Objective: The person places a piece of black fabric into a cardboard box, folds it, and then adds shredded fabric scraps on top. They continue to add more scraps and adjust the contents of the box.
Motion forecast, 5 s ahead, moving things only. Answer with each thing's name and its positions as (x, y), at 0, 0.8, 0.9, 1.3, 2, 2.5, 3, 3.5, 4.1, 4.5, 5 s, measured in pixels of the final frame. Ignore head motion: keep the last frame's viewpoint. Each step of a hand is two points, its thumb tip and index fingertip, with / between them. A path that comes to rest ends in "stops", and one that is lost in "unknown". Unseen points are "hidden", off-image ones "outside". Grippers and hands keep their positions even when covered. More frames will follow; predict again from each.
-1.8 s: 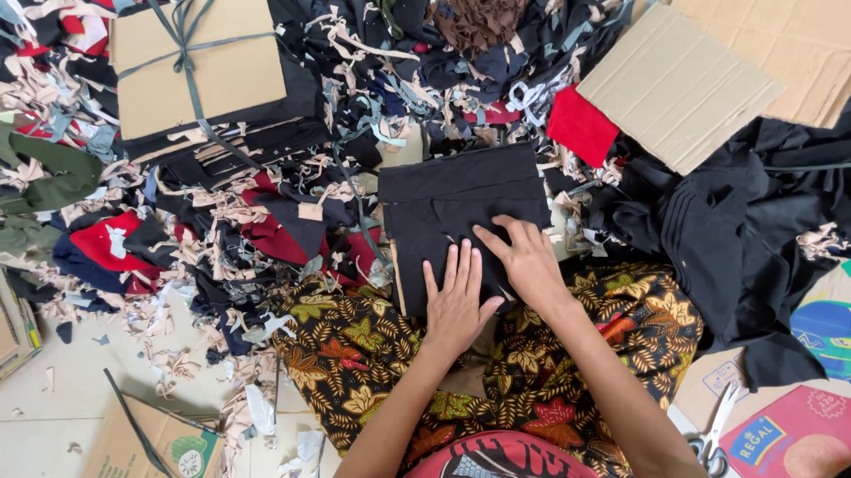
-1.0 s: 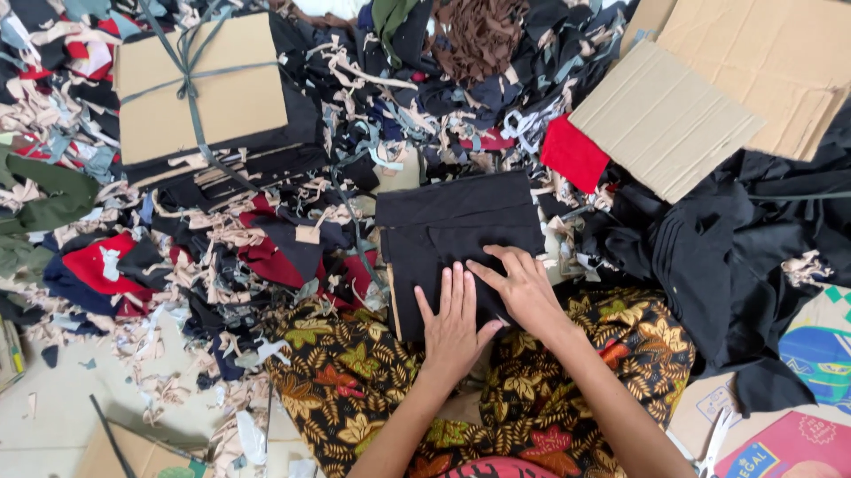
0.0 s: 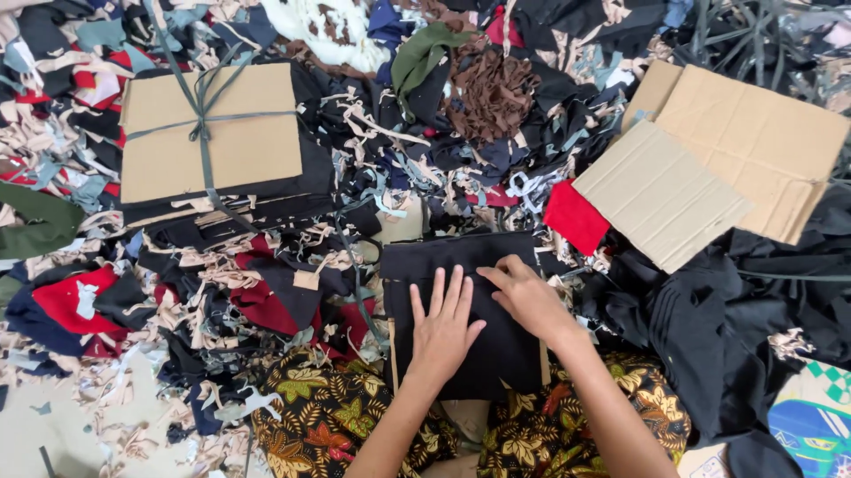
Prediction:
bunch of mixed dark fabric scraps: (199, 352) (199, 352) (199, 352) (199, 352) (228, 311) (221, 326) (113, 322) (201, 347) (187, 332) (214, 331) (199, 315)
left hand: (483, 322)/(471, 281) (469, 314)/(455, 277) (431, 307)/(421, 281) (302, 319)/(266, 315) (204, 347)/(166, 350) (285, 330)/(276, 334) (83, 365)/(59, 344) (188, 386)/(172, 369) (216, 370)/(190, 344) (180, 369)/(195, 369) (174, 326)/(226, 305)
right hand: (494, 297)/(483, 274) (495, 295)/(480, 271) (495, 295)/(481, 270) (454, 302)/(437, 283) (301, 268)/(282, 247) (234, 332)/(209, 292) (217, 241)/(209, 236) (240, 304)/(231, 303) (157, 331)/(146, 311) (260, 358)/(230, 351) (262, 343)/(192, 331)

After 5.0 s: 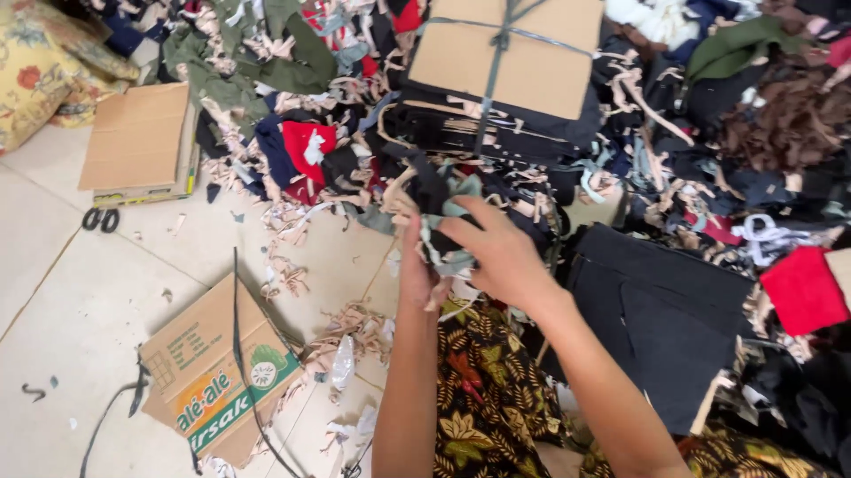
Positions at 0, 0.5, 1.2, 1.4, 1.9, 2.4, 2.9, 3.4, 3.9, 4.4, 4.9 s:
bunch of mixed dark fabric scraps: (436, 212) outside (668, 325) (663, 324) (683, 335) (661, 322) (662, 321) (655, 344) (693, 332) (671, 330) (690, 348)
navy fabric piece: hidden hidden (675, 365) (665, 360) (658, 345) (644, 341) (630, 335) (768, 300) (558, 180) (535, 247) (535, 247)
beige fabric piece: hidden hidden hidden hidden hidden hidden hidden (595, 301) (637, 312) (675, 323) (652, 353)
left hand: (416, 213)/(452, 214) (773, 365)/(787, 329) (633, 299)/(615, 262) (630, 287)/(619, 263) (656, 352)/(646, 263) (630, 327)/(634, 272) (615, 312)/(639, 269) (627, 301)/(614, 260) (631, 334)/(632, 304) (632, 346)/(613, 349) (645, 361)/(667, 314)
right hand: (475, 264)/(438, 226) outside (685, 347)/(691, 302) (692, 340)/(682, 316) (707, 344)/(726, 302) (690, 343)/(685, 308) (656, 357)/(660, 350) outside (689, 203)/(659, 171) (703, 359)/(725, 335) (709, 393)/(749, 345)

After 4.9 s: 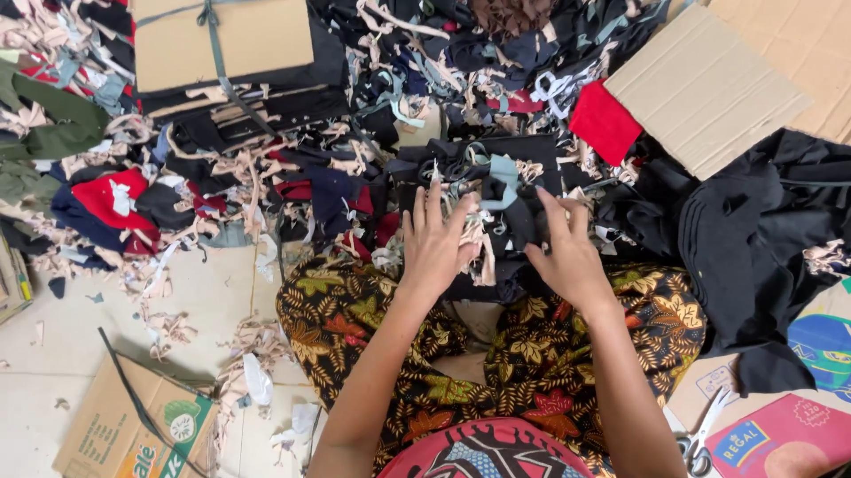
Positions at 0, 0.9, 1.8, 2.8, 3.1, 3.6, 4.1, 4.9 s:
bunch of mixed dark fabric scraps: (495, 219) (493, 217) (484, 207) (476, 213) (481, 222) (481, 222) (484, 212) (490, 210)
beige fabric piece: (473, 239) (474, 205) (462, 224) (464, 244) (459, 216) (364, 236) (472, 232) (482, 232)
left hand: (471, 249)/(466, 200) (463, 180)/(456, 171) (422, 220)/(412, 195) (444, 251)/(435, 210) (484, 254)/(443, 197) (364, 244)/(361, 229) (484, 253)/(469, 223) (487, 227)/(460, 186)
right hand: (530, 250)/(539, 193) (508, 174)/(523, 156) (477, 260)/(472, 256) (482, 230)/(478, 220) (481, 208)/(471, 202) (532, 305)/(557, 266) (487, 246)/(486, 219) (512, 194)/(514, 170)

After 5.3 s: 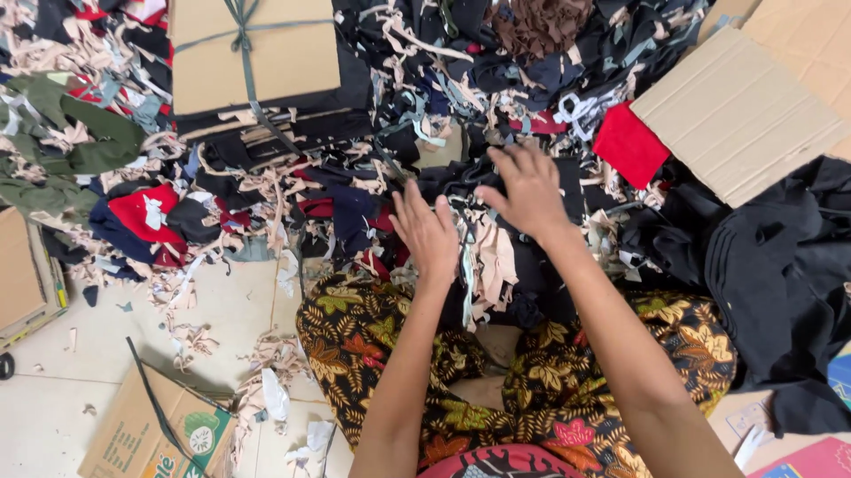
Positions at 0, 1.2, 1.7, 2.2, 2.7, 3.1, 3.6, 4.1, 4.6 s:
left hand: (440, 197)/(412, 180) (456, 234)/(455, 202) (506, 241)/(500, 205) (504, 233)/(499, 200) (501, 243)/(498, 203) (488, 296)/(482, 288) (477, 305)/(484, 293) (500, 309)/(497, 287) (513, 282)/(499, 240)
right hand: (477, 192)/(487, 151) (479, 225)/(473, 217) (529, 329)/(513, 312) (512, 305)/(507, 289) (504, 309)/(495, 303) (529, 267)/(523, 237) (529, 285)/(534, 254) (523, 308)/(529, 259) (531, 301)/(531, 276)

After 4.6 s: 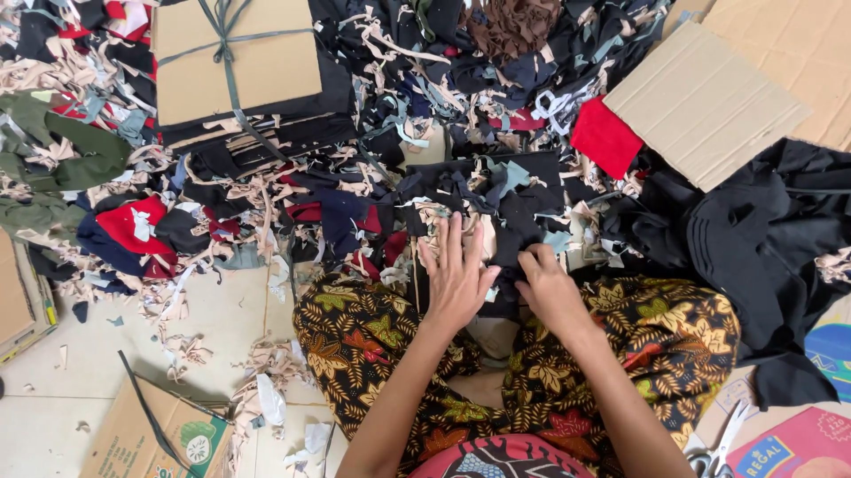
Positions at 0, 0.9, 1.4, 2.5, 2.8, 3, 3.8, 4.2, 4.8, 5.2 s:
bunch of mixed dark fabric scraps: (489, 223) (489, 220) (486, 226) (482, 222) (482, 222) (482, 222) (482, 222) (482, 222) (474, 237) (471, 236)
bunch of pale pink fabric shreds: hidden (301, 248) (301, 248) (260, 232) (267, 229) (280, 219) (360, 186) (476, 199) (465, 196) (509, 159)
left hand: (499, 266)/(482, 225) (513, 253)/(482, 208) (483, 244)/(464, 209) (276, 255)/(271, 246) (267, 243)/(265, 231) (248, 225)/(274, 209) (217, 254)/(203, 256) (438, 183)/(434, 171) (438, 240)/(432, 211) (383, 232)/(391, 218)
right hand: (518, 284)/(516, 261) (518, 214)/(505, 205) (485, 207)/(469, 197) (305, 230)/(284, 226) (280, 227)/(259, 221) (307, 227)/(284, 219) (378, 183)/(356, 176) (482, 195)/(467, 169) (481, 214)/(467, 187) (525, 186)/(516, 166)

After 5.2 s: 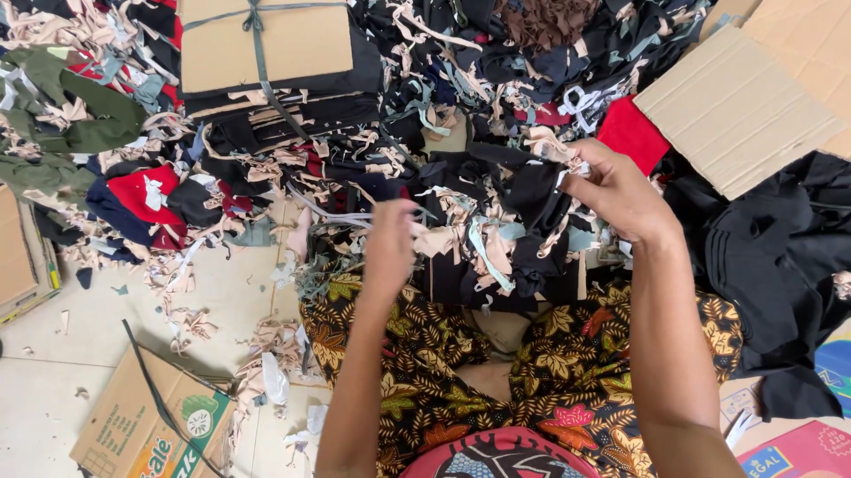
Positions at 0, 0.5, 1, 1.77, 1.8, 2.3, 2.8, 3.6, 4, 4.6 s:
bunch of mixed dark fabric scraps: (503, 232) (503, 232) (505, 222) (503, 229) (505, 229) (516, 228) (509, 232) (545, 243) stops
bunch of pale pink fabric shreds: (552, 157) (491, 200) (473, 241) (480, 251) (480, 251) (480, 251) (477, 249) (512, 273) stops
small black fabric piece: (535, 197) (486, 241) (407, 202) (424, 271) (425, 271) (440, 264) (433, 335) (427, 264) (491, 220) (591, 190)
left hand: (408, 222)/(417, 208) (441, 210)/(440, 206) (414, 199)/(391, 178) (427, 257)/(421, 238) (425, 255)/(420, 237) (446, 264)/(451, 243) (438, 326)/(443, 312) (429, 250)/(437, 232) (455, 188)/(497, 180) (462, 198)/(470, 199)
right hand: (562, 185)/(555, 164) (505, 227)/(487, 204) (486, 278)/(467, 263) (459, 187)/(456, 176) (461, 186)/(459, 179) (449, 184)/(448, 183) (494, 272)/(472, 268) (474, 272)/(469, 271) (520, 246)/(525, 202) (632, 157)/(629, 159)

